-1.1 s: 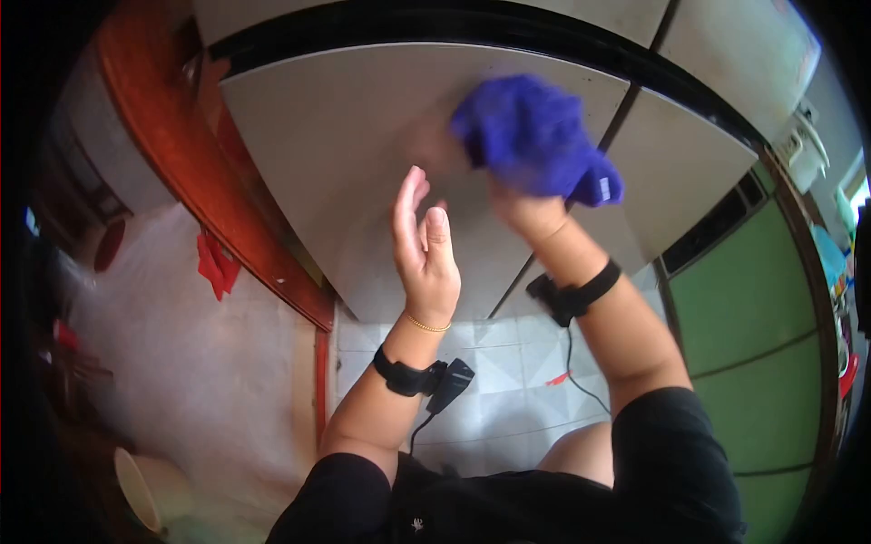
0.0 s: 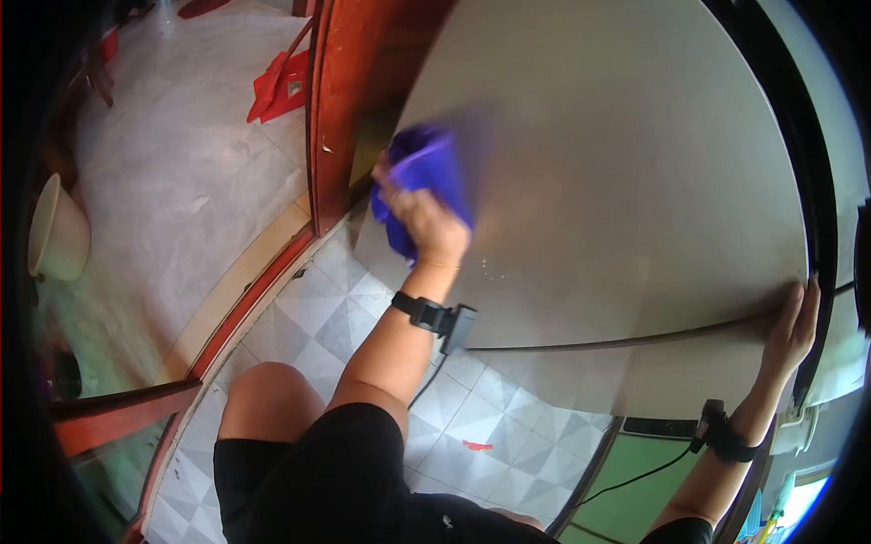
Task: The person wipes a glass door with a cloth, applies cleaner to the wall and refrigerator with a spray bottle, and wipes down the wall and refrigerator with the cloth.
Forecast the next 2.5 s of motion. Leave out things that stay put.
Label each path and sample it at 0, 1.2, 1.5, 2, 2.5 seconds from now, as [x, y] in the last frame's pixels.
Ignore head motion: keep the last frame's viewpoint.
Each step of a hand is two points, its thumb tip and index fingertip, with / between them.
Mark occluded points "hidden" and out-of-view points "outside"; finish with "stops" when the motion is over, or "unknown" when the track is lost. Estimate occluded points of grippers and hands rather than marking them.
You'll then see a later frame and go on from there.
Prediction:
purple cloth: [425, 180] [425, 261] [359, 257] [535, 288] [403, 298]
left hand: [460, 178]/[440, 165] [429, 248]/[418, 243] [359, 250]/[362, 246] [572, 291]/[553, 272] [412, 294]/[411, 291]
right hand: [799, 285]/[807, 269] [820, 294]/[827, 287] [817, 291]/[824, 284] [809, 289]/[815, 282] [815, 283]/[822, 279]

